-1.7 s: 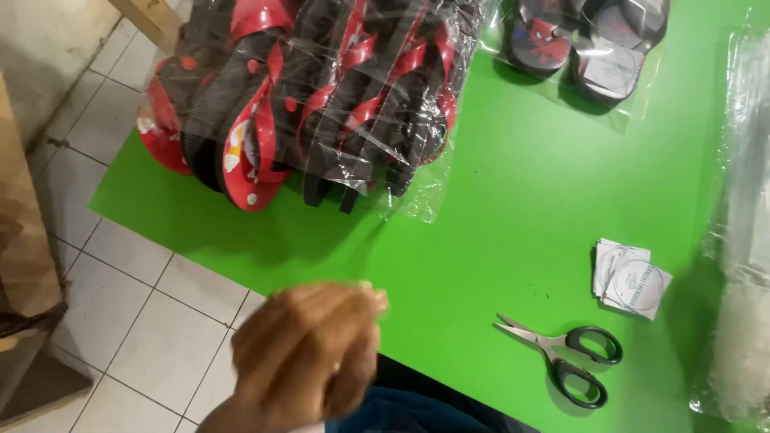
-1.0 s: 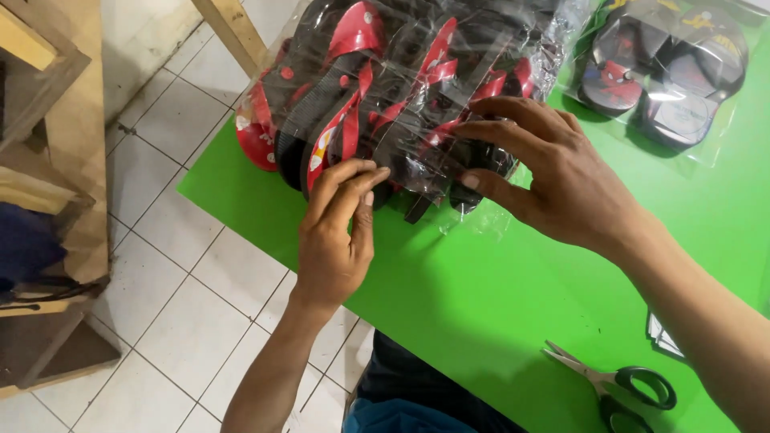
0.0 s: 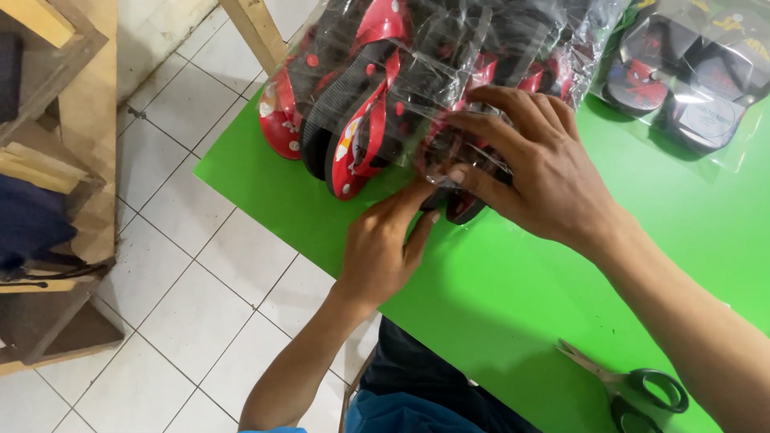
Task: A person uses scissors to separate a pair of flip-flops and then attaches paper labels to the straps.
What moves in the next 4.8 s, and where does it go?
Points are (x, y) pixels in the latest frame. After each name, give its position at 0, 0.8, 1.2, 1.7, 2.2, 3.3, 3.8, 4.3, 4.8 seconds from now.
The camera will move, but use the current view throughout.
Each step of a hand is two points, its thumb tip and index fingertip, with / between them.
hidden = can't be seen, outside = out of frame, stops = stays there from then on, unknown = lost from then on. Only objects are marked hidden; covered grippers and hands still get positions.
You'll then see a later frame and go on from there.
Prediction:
red flip-flop with black sole: (310, 72) (310, 72) (315, 69) (342, 45) (256, 182) (229, 199) (660, 87) outside outside
red flip-flop with black sole: (282, 106) (282, 106) (287, 104) (310, 64) (212, 200) (170, 231) (523, 88) (683, 171) (651, 202)
left hand: (433, 212)/(437, 181) (326, 160)/(336, 142) (306, 136)/(269, 126) (327, 87)/(303, 96) (228, 227)/(196, 229) (189, 257)/(157, 258) (504, 161)/(468, 120) (724, 205)/(676, 156) (665, 254)/(665, 187)
right hand: (455, 174)/(448, 121) (425, 166)/(429, 139) (425, 168)/(428, 139) (420, 172)/(427, 135) (420, 171)/(429, 130) (342, 145)/(334, 147) outside outside outside

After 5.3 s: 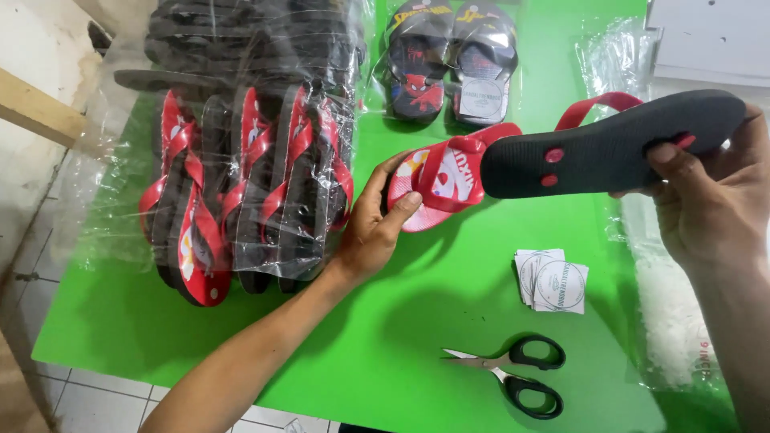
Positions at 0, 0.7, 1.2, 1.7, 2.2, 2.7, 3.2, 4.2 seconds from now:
red flip-flop with black sole: (614, 147) (519, 214) (475, 220) (442, 220) (433, 230) (433, 230) (433, 230) (488, 242)
red flip-flop with black sole: (451, 178) (431, 209) (467, 211) stops
black-handled scissors: (502, 367) (502, 367) (502, 367) (502, 367) (514, 363) (550, 293) (526, 284) (573, 197)
left hand: (418, 196)/(414, 156) (466, 247)/(458, 207) (432, 220)/(439, 225) (412, 207)/(429, 191) (400, 213)/(417, 203) (395, 218)/(399, 212) (397, 218)/(407, 196) (479, 294)/(474, 219)
right hand: (658, 152)/(702, 108) (576, 267)/(601, 277) (520, 274)/(536, 278) (539, 415)/(526, 373) (550, 397)/(515, 346) (547, 342)/(551, 272) (526, 332)/(540, 263) (530, 226)/(545, 193)

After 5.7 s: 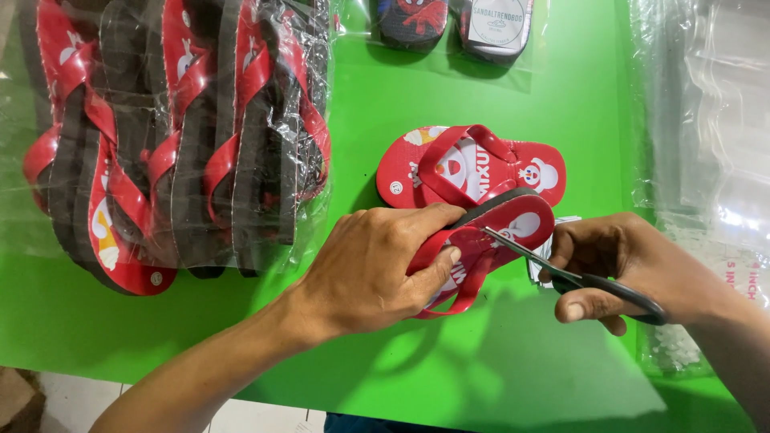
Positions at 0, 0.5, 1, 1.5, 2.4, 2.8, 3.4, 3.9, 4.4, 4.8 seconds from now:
red flip-flop with black sole: (479, 250) (466, 258) (458, 264) (457, 268) (459, 266) (459, 259) (462, 270) (465, 276) (490, 283) (482, 268)
black-handled scissors: (565, 275) (564, 276) (552, 278) (550, 278) (554, 277) (551, 270) (550, 271) (553, 274) (563, 234) (572, 206)
left hand: (453, 254)/(464, 219) (452, 260)/(462, 221) (451, 260)/(458, 228) (458, 268)/(459, 231) (460, 265)/(461, 224) (463, 250)/(454, 212) (483, 274)/(448, 238) (488, 264)/(447, 254) (493, 268)/(477, 265) (492, 270)/(482, 239)
right hand: (559, 312)/(562, 291) (560, 312)/(558, 292) (548, 311)/(551, 288) (540, 312)/(559, 293) (545, 309)/(562, 292) (536, 300)/(552, 281) (530, 304)/(550, 282) (524, 309)/(553, 276) (528, 263)/(524, 232) (529, 229)/(542, 211)

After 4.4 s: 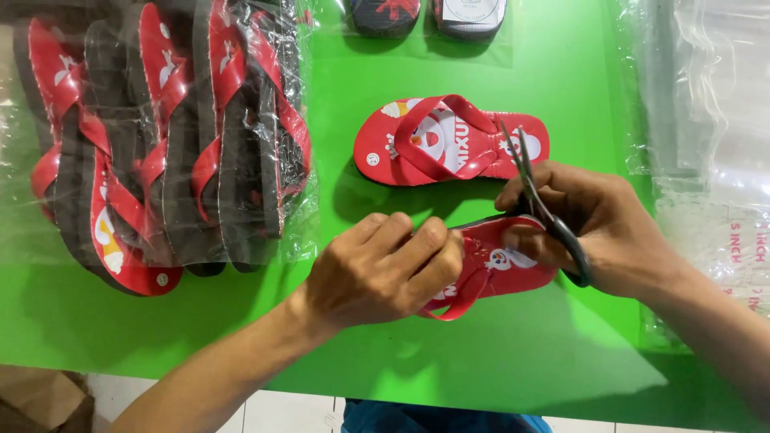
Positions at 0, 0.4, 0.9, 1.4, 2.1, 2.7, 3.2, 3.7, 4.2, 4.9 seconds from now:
red flip-flop with black sole: (469, 265) (460, 251) (456, 248) (456, 253) (463, 250) (441, 232) (437, 243) (440, 244) (445, 249) (445, 250)
black-handled scissors: (541, 210) (547, 181) (550, 180) (537, 185) (528, 184) (547, 244) (535, 259) (539, 270) (544, 279) (538, 292)
left hand: (466, 249)/(451, 248) (465, 251)/(456, 222) (491, 289)/(460, 228) (476, 291)/(452, 235) (449, 255)/(446, 238) (433, 235)/(442, 226) (434, 249)/(446, 245) (439, 254)/(453, 248) (445, 252)/(461, 248) (438, 253)/(460, 252)
right hand: (509, 243)/(504, 211) (506, 208)/(518, 189) (507, 205)/(522, 188) (500, 208)/(512, 192) (492, 209)/(502, 190) (539, 267)/(559, 218) (573, 274)/(534, 236) (574, 280)/(548, 251) (551, 293)/(562, 260) (538, 307)/(549, 282)

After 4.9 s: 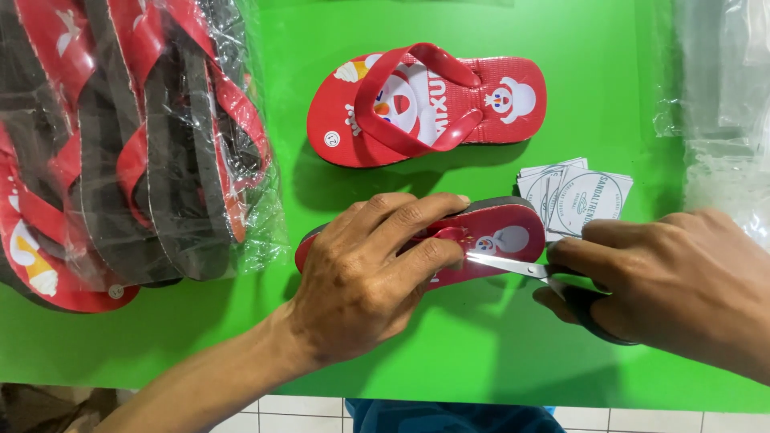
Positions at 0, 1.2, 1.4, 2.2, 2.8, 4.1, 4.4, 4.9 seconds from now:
red flip-flop with black sole: (436, 244) (438, 229) (446, 210) (470, 196) (480, 157) (423, 235) (400, 219) (370, 183)
black-handled scissors: (545, 274) (540, 252) (611, 232) (592, 153) (647, 100) (585, 161) (566, 189) (502, 258)
left hand: (428, 247)/(454, 247) (427, 231)/(441, 234) (431, 227)/(431, 200) (477, 299)/(450, 205) (410, 213)/(427, 184) (421, 246)/(416, 207) (384, 220)/(389, 185) (344, 196)/(326, 146)
right hand: (545, 292)/(558, 263) (539, 275)/(567, 254) (551, 268)/(550, 199) (526, 216)/(524, 167) (565, 160)/(576, 86) (518, 206)/(539, 141) (501, 226)/(526, 143) (457, 283)/(461, 230)

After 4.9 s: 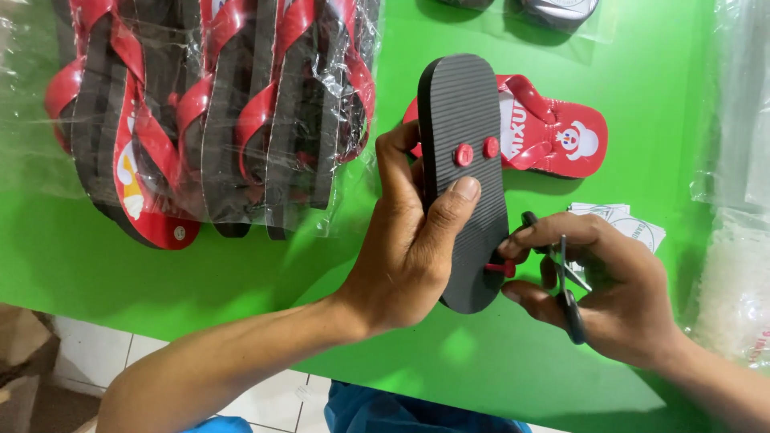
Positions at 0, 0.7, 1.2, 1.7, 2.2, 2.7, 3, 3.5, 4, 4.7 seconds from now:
red flip-flop with black sole: (466, 184) (528, 285) (515, 291) (523, 287) (513, 273) (513, 272) (516, 273) (516, 273) (515, 274) (505, 227)
black-handled scissors: (562, 274) (686, 272) (680, 267) (607, 275) (604, 280) (606, 289) (606, 291) (609, 294) (612, 294) (634, 264)
left hand: (465, 186)/(445, 143) (576, 320)/(558, 280) (566, 324)/(577, 269) (556, 315)/(563, 261) (553, 296)/(571, 264) (549, 295)/(572, 268) (555, 297)/(575, 272) (552, 300)/(577, 273) (553, 301)/(578, 274) (514, 238)/(517, 169)
right hand: (511, 291)/(528, 243) (582, 286)/(620, 256) (580, 290)/(614, 245) (617, 261)/(615, 227) (631, 272)/(608, 238) (638, 285)/(615, 248) (633, 284)/(614, 254) (604, 301)/(618, 265) (615, 298)/(627, 265) (564, 290)/(580, 211)

